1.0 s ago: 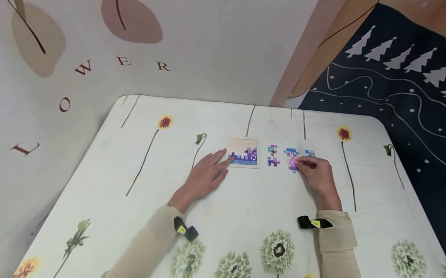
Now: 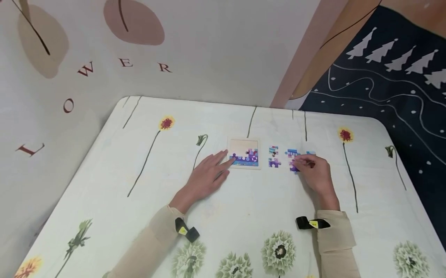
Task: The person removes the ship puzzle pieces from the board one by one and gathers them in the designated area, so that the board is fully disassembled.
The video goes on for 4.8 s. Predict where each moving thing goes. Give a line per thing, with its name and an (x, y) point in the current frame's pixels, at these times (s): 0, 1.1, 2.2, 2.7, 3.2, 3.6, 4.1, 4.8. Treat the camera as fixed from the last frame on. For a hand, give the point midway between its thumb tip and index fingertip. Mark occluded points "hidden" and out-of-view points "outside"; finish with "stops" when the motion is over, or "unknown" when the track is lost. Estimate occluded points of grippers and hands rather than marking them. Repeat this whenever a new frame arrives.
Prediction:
purple and pink edge jigsaw piece: (253, 153) (252, 152) (252, 151) (252, 151) (253, 152) (252, 152) (255, 150) (301, 164)
right hand: (289, 162) (243, 154) (246, 151) (247, 151) (245, 153) (247, 150) (250, 149) (300, 161)

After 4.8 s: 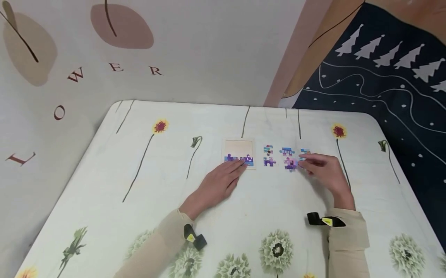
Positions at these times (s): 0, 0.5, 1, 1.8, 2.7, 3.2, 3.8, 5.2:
purple and pink edge jigsaw piece: (295, 162) (305, 166) stops
blue and purple corner jigsaw piece: (229, 158) (229, 158) (229, 158) (229, 158) (229, 158) (227, 160) (228, 158) (268, 176)
left hand: (236, 173) (237, 173) (237, 172) (233, 175) (218, 176) (218, 176) unknown
right hand: (295, 159) (305, 164) (306, 164) (306, 164) (241, 148) (224, 158) (224, 158) (265, 174)

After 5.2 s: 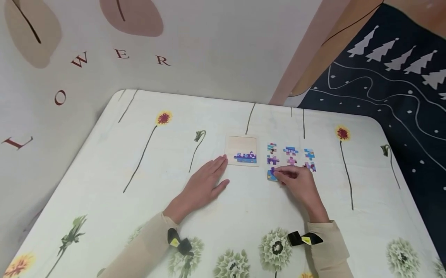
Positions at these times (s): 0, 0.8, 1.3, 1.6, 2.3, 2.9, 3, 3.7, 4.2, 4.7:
blue and purple edge jigsaw piece: (242, 158) (242, 158) (242, 158) (242, 158) (241, 157) (240, 157) (240, 157) (239, 156) (276, 166) (292, 179)
right hand: (269, 173) (269, 173) (263, 169) (243, 161) (234, 158) (235, 158) (234, 158) (236, 155) (275, 165) (290, 176)

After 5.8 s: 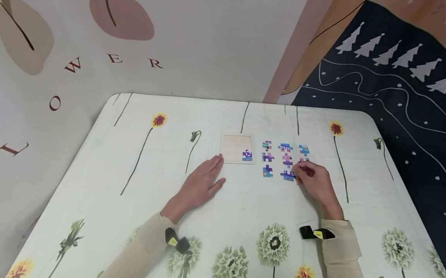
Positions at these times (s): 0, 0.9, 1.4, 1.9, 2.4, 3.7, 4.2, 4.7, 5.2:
purple corner jigsaw piece with white ring: (247, 155) (247, 155) (247, 155) (247, 156) (247, 156) (251, 154) (291, 160) (307, 172) (309, 174)
right hand: (288, 169) (287, 164) (251, 156) (241, 157) (241, 156) (248, 151) (288, 158) (306, 171) (306, 173)

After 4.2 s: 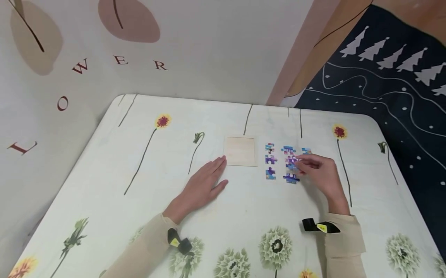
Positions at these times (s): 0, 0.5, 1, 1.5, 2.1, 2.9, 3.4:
purple corner jigsaw piece with white ring: (293, 162) (310, 174) (311, 176) (311, 176) (310, 177) (310, 178) hidden
right hand: (290, 161) (309, 173) (309, 176) stops

